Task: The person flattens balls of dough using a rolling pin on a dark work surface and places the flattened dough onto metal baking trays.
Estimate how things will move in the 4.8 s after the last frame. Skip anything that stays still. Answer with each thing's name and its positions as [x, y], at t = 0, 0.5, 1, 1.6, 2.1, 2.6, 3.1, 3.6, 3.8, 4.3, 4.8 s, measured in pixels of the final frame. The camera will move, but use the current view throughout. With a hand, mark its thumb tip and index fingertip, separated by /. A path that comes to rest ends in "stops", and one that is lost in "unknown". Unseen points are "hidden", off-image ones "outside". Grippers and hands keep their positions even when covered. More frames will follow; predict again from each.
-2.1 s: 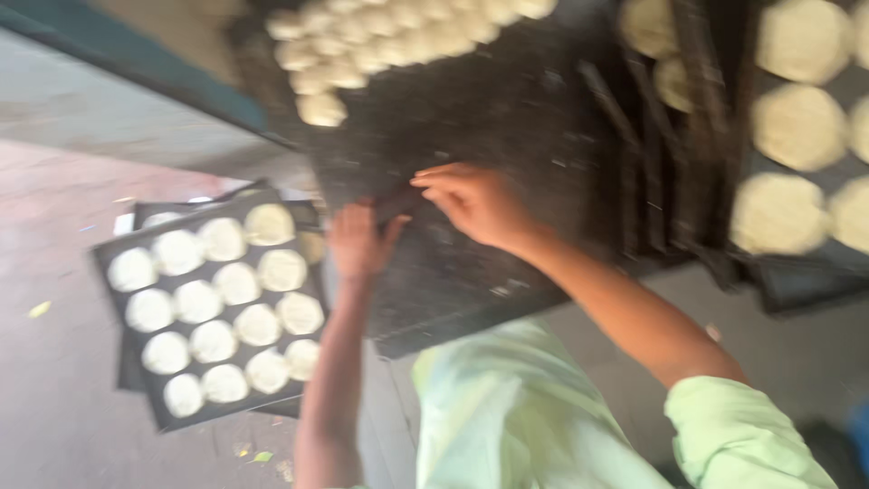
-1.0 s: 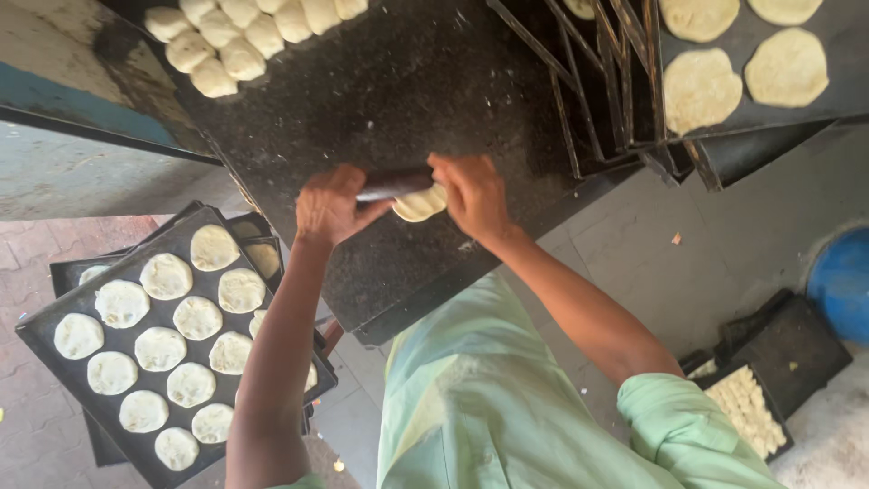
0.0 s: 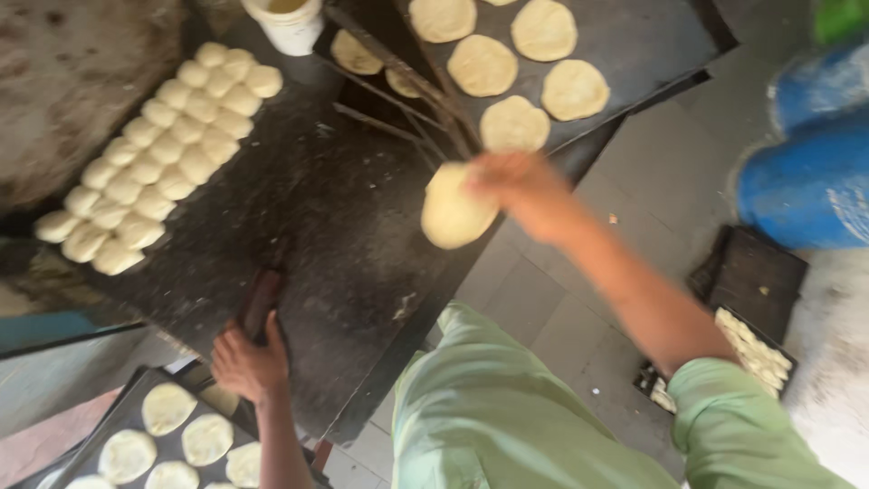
dark wooden rolling pin: [261, 302] [249, 307] [247, 304] [246, 306] [276, 295] [313, 280] [268, 297] [260, 298] [260, 294] [248, 309] [245, 306]
piece of dough: [458, 205] [603, 15] stops
piece of dough: [217, 144] [217, 144] [224, 109] [323, 254] [341, 295] [318, 275] [371, 303] [640, 58] [626, 60] stops
piece of dough: [197, 163] [197, 163] [197, 163] [197, 163] [197, 163] [197, 163] [197, 163] [197, 163] [197, 163] [214, 155] [267, 229]
left hand: [270, 311]/[230, 322] [263, 314]/[223, 328] [257, 317]/[214, 322] [257, 323]/[215, 326] [285, 306]/[245, 313] [318, 295]/[280, 289] [273, 312]/[235, 321] [271, 303]/[234, 318] [271, 306]/[232, 317] [255, 321]/[213, 325] [254, 323]/[213, 328]
right hand: [474, 182]/[470, 187] outside/[650, 43] [235, 118]/[206, 107] [339, 265]/[319, 252] [337, 338]/[326, 302] [337, 238]/[328, 229] [363, 285]/[365, 277] [665, 41]/[650, 62] [432, 179]/[432, 185] [257, 173]/[225, 151] [322, 285]/[297, 281]

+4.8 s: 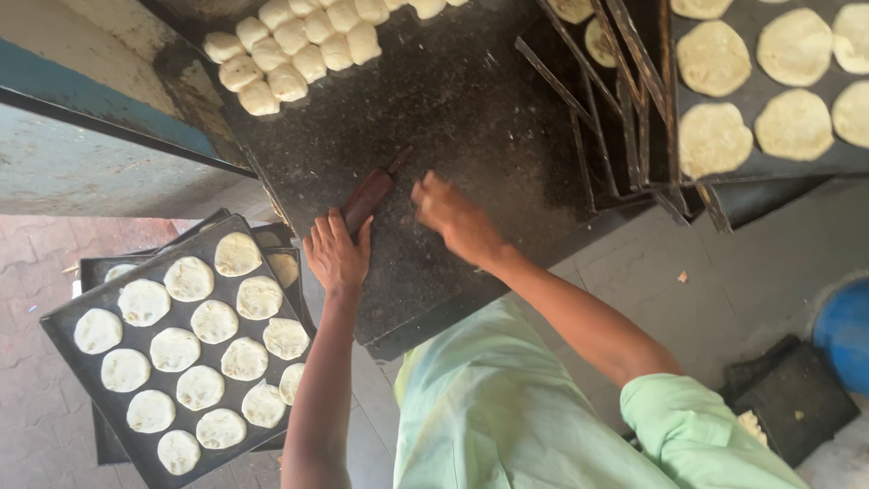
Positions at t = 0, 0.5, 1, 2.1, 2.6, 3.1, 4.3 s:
dark wooden rolling pin: [364, 201] [413, 213] [415, 235] [373, 205] [381, 193] [370, 188] [406, 225]
piece of dough: [420, 135] [440, 219] [440, 219] hidden hidden hidden hidden
piece of dough: hidden hidden hidden outside outside [441, 184] [429, 200]
left hand: [366, 220]/[331, 209] [418, 233]/[384, 219] [405, 249]/[387, 229] [381, 219]/[349, 213] [382, 207]/[349, 192] [375, 207]/[342, 193] [401, 234]/[374, 213]
right hand: [438, 210]/[420, 197] [450, 195]/[446, 184] [464, 211]/[473, 184] unknown

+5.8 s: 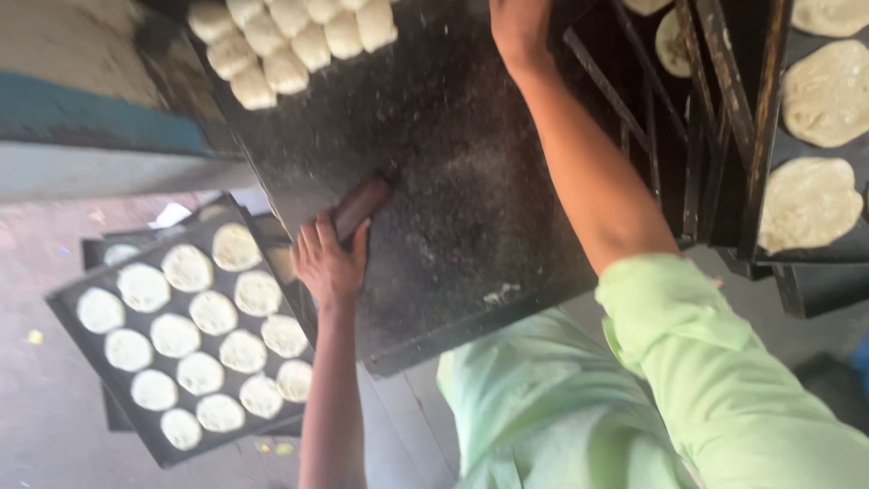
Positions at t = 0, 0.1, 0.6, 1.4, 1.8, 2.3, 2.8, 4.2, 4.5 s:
dark wooden rolling pin: [358, 206] [357, 201] [377, 204] [372, 182] [372, 187] [374, 184] [365, 193] [396, 207] [429, 184]
piece of dough: hidden [491, 19] [456, 228] [452, 210] outside outside stops
piece of dough: [376, 24] [376, 24] [376, 24] [376, 24] [376, 24] [376, 24] [404, 53] [537, 265] outside
left hand: [366, 220]/[323, 209] [365, 218]/[322, 208] [381, 213]/[342, 197] [380, 201]/[340, 187] [377, 204]/[338, 192] [379, 201]/[340, 189] [370, 212]/[330, 195] [408, 222]/[365, 210] [440, 205]/[412, 204]

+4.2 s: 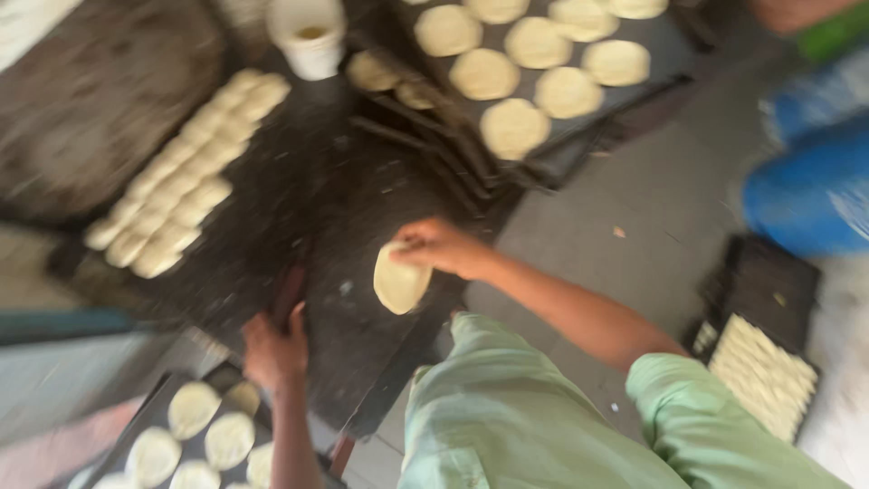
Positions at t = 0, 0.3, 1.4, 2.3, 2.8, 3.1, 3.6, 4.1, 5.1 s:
dark wooden rolling pin: [287, 302] [298, 270] [328, 341] outside [255, 288] [251, 293] [230, 297] [248, 286] [289, 282]
piece of dough: [584, 18] [584, 18] [433, 170] outside stops
piece of dough: [615, 62] [595, 87] [491, 215] outside stops
piece of dough: outside outside [373, 120] outside stops
piece of dough: hidden hidden [440, 69] [140, 439] stops
piece of dough: [635, 4] [635, 4] [503, 118] [188, 445] stops
piece of dough: [401, 276] [603, 60] [549, 184] [233, 460] stops
piece of dough: hidden hidden hidden hidden hidden hidden [306, 251] [312, 267] [315, 295]
dark metal baking tray: [536, 41] [536, 41] [375, 165] outside stops
left hand: [300, 307]/[264, 319] [312, 279]/[297, 293] [362, 367]/[334, 354] outside [271, 304]/[230, 305] [263, 310]/[223, 311] [247, 315]/[207, 317] [261, 312]/[226, 304] [290, 291]/[253, 287]
right hand: [397, 251]/[395, 249] [631, 21]/[612, 47] [564, 125]/[573, 139] [287, 365]/[297, 354] [295, 199]/[296, 189] unknown

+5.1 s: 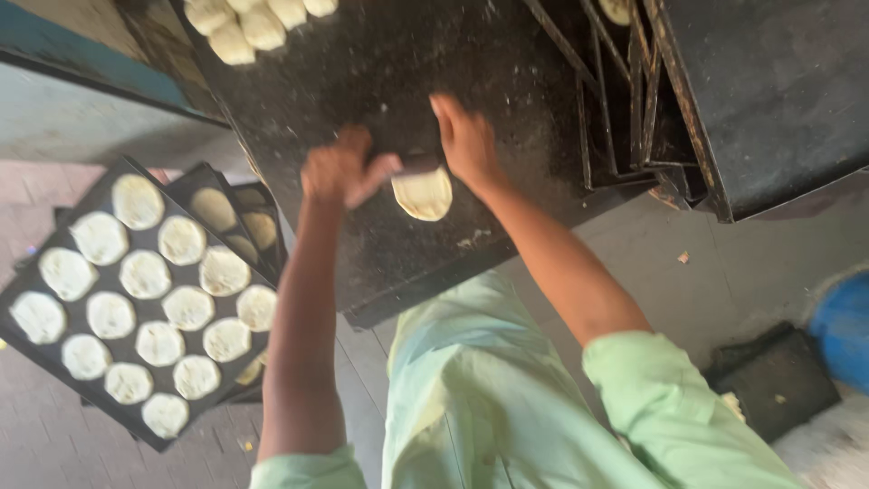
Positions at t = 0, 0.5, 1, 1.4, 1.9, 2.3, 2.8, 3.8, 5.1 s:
dark wooden rolling pin: [405, 163] [345, 154] [347, 155] [340, 156] [336, 157] [334, 157] [344, 154] [335, 166] [327, 164]
piece of dough: [422, 192] [425, 181] outside outside stops
piece of dough: hidden hidden hidden hidden outside [422, 138] [424, 174] [415, 194] outside
left hand: [403, 173]/[365, 145] [353, 168]/[316, 161] [355, 168]/[318, 163] [348, 168]/[312, 158] [344, 170]/[306, 159] [341, 173]/[304, 164] [355, 177]/[311, 159] [342, 175]/[304, 168] [336, 177]/[296, 168]
right hand: [438, 122]/[435, 111] [418, 174]/[425, 161] outside outside outside [429, 146]/[418, 120] [400, 232]/[407, 174] [410, 185]/[409, 172] [449, 8]/outside

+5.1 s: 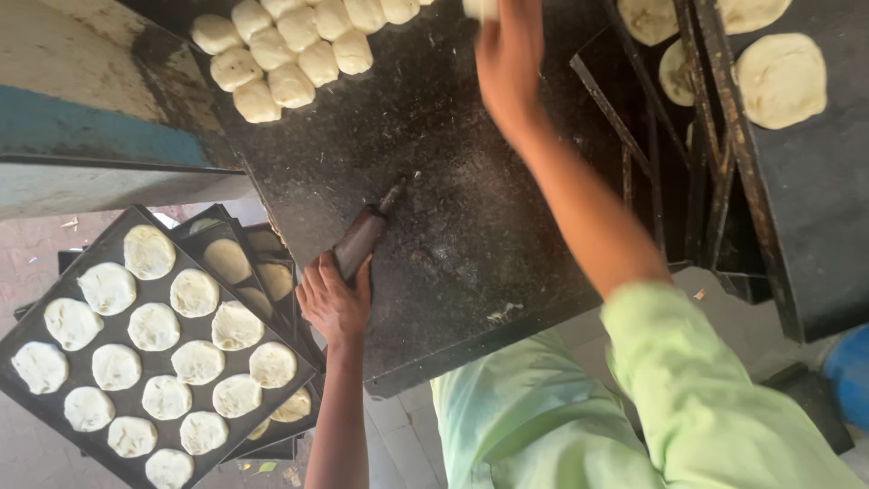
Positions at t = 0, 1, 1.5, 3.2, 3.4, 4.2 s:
dark wooden rolling pin: [357, 242] [395, 244] [419, 292] [349, 234] [351, 238] [390, 242]
piece of dough: [479, 7] [437, 279] [801, 179] stops
piece of dough: hidden hidden hidden [454, 65] [460, 238] [431, 279]
left hand: [366, 255]/[324, 248] [405, 267]/[366, 252] [414, 301]/[387, 270] [355, 252]/[314, 239] [357, 257]/[316, 246] [395, 264]/[357, 248]
right hand: [497, 82]/[492, 51] [440, 272]/[446, 249] [467, 254]/[468, 237] [477, 122]/[467, 98] [465, 257]/[469, 224] [427, 278]/[430, 255]

